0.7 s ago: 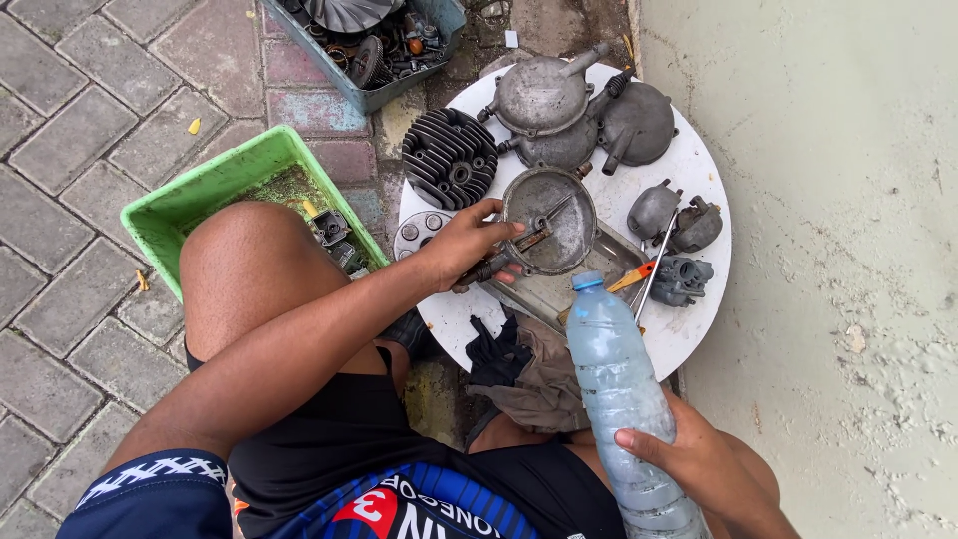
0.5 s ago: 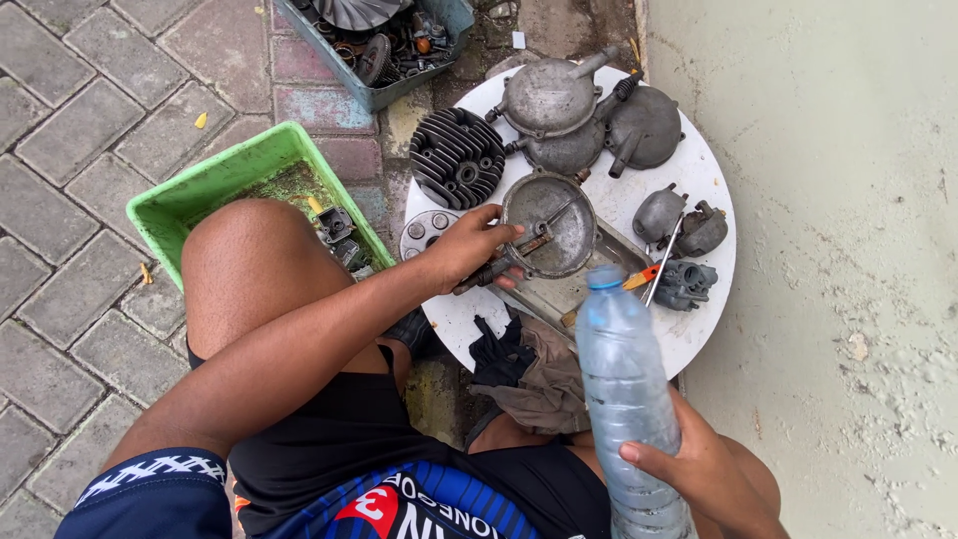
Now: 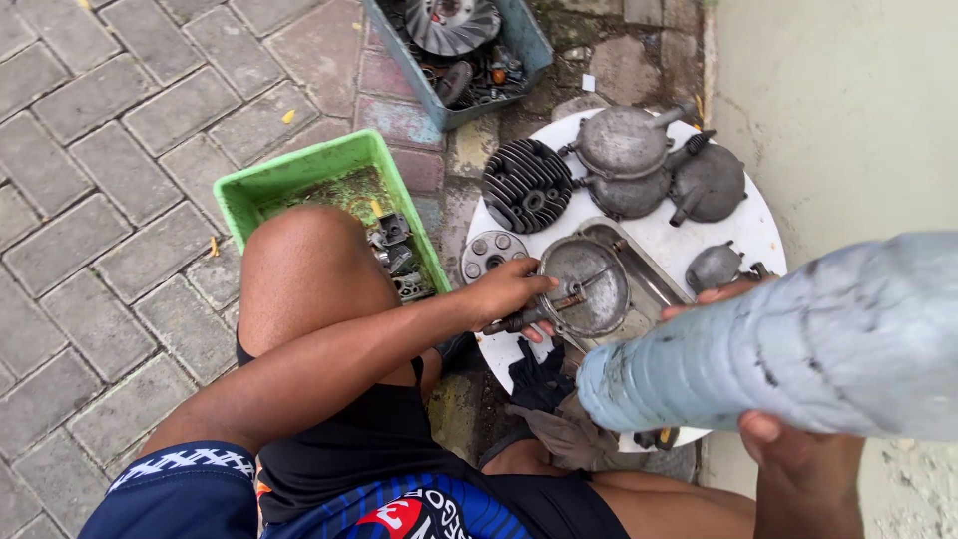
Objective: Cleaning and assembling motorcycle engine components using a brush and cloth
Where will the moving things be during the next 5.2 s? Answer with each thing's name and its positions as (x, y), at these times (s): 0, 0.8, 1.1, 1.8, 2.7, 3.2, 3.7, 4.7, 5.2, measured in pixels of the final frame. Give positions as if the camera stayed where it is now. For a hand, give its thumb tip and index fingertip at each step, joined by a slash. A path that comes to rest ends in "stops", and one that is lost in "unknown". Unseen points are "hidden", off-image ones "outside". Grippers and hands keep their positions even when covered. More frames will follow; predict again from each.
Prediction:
clear bluish plastic bottle: (786, 353) (421, 82) (419, 122) (415, 154) (422, 175) (425, 200) (445, 183) stops
round open metal engine housing: (584, 286) (565, 328) (575, 324) (569, 316) (575, 319) (588, 316) (586, 279) (616, 274) (615, 271)
yellow and orange handled brush: (670, 329) (670, 329) (670, 329) (670, 329) (670, 329) (670, 329) (657, 338) (720, 323) (652, 344)
left hand: (556, 284)/(559, 279) (541, 307)/(550, 308) (547, 324)/(549, 325) (528, 330)/(527, 339) (539, 339)/(532, 335) (553, 308)/(547, 301) (553, 292)/(560, 280) (585, 276)/(577, 260) (578, 266)/(590, 277)
right hand: (732, 424)/(759, 318) (400, 117)/(450, 67) (400, 151)/(439, 120) (405, 174)/(437, 131) (406, 138)/(425, 128) (400, 152)/(421, 130) (686, 333)/(678, 315) (739, 353)/(745, 310) (653, 351)/(658, 337)

